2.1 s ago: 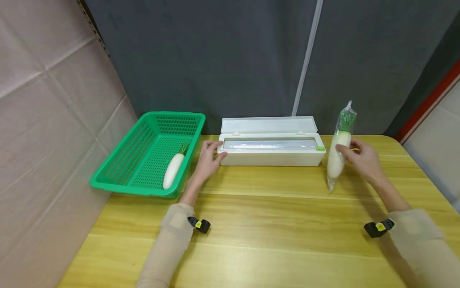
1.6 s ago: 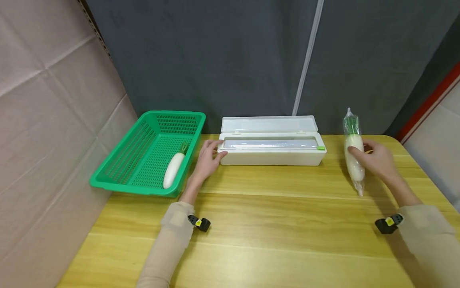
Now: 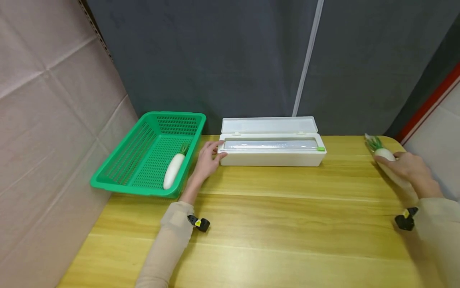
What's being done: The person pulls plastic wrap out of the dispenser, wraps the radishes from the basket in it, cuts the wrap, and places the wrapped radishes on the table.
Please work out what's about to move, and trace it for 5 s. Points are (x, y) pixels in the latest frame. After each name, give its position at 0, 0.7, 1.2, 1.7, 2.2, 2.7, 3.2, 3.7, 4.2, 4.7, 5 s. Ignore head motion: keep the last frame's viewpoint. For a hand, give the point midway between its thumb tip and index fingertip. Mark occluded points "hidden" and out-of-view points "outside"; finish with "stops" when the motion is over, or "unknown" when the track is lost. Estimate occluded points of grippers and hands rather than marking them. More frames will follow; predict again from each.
white radish wrapped in plastic: (385, 156) (390, 162) (394, 164) stops
left hand: (225, 148) (225, 148) (223, 148) (225, 148) (229, 148) (234, 149) (233, 150) (232, 149) (232, 147) (232, 142) (231, 138)
right hand: (392, 157) (397, 153) (380, 146) (353, 142) (326, 143) (313, 149) (314, 151) (314, 151) (313, 149) (314, 142) (314, 138)

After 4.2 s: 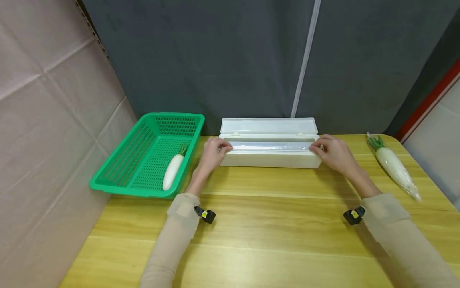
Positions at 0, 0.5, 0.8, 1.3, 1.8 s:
sheet of clear plastic wrap: (271, 147) (271, 145) (270, 142) (270, 136) (271, 132)
left hand: (231, 147) (231, 142) (230, 138) (228, 130) (227, 120)
right hand: (312, 149) (313, 142) (313, 137) (316, 129) (319, 120)

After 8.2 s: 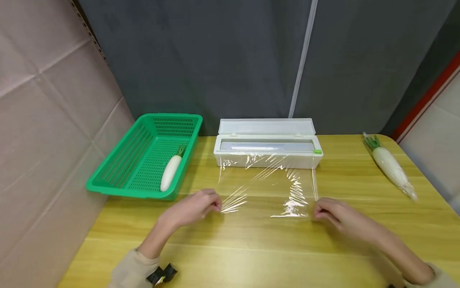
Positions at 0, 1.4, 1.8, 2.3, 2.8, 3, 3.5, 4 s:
left hand: (218, 212) (227, 217) (225, 215) (222, 203) (215, 182) (209, 175) (193, 163) (172, 155)

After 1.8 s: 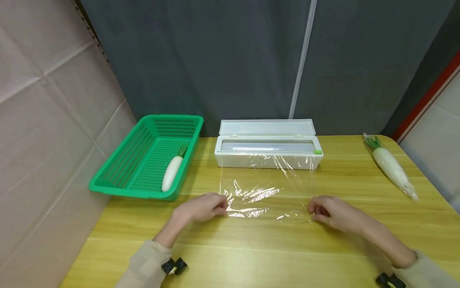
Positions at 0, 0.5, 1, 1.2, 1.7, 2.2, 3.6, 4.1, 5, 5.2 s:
white radish with green stalks: (173, 171) (173, 171) (173, 171) (173, 171) (173, 171) (173, 171) (174, 170) (174, 170) (174, 163) (174, 160)
left hand: (225, 215) (223, 203) (215, 182) (210, 175) (193, 163) (174, 155) (173, 166) (172, 173) (170, 167) (170, 164)

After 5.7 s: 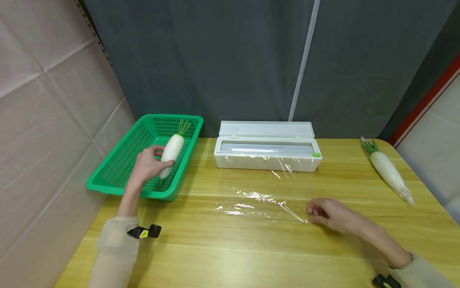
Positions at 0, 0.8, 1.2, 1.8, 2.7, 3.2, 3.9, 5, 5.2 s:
white radish with green stalks: (172, 150) (188, 144) (205, 149) (238, 166) (267, 180) (270, 183) (268, 184) stops
left hand: (168, 157) (181, 151) (198, 156) (230, 172) (256, 182) (261, 184) (261, 184) (248, 184) (241, 186)

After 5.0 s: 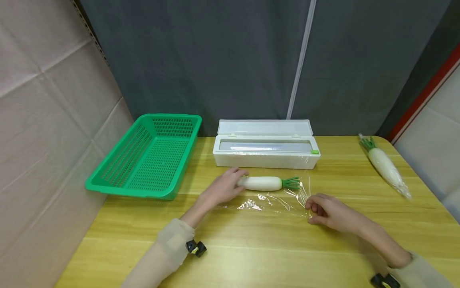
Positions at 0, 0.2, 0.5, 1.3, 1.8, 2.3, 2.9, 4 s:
sheet of clear plastic wrap: (266, 193) (266, 193) (265, 193) (265, 193) (265, 191) (265, 185) (265, 177) (264, 173)
left hand: (247, 183) (240, 185) (229, 196) (217, 209) (216, 204) (215, 194) (216, 182) (219, 170)
right hand: (308, 217) (309, 218) (311, 218) (312, 217) (314, 211) (318, 201) (319, 187) (311, 171)

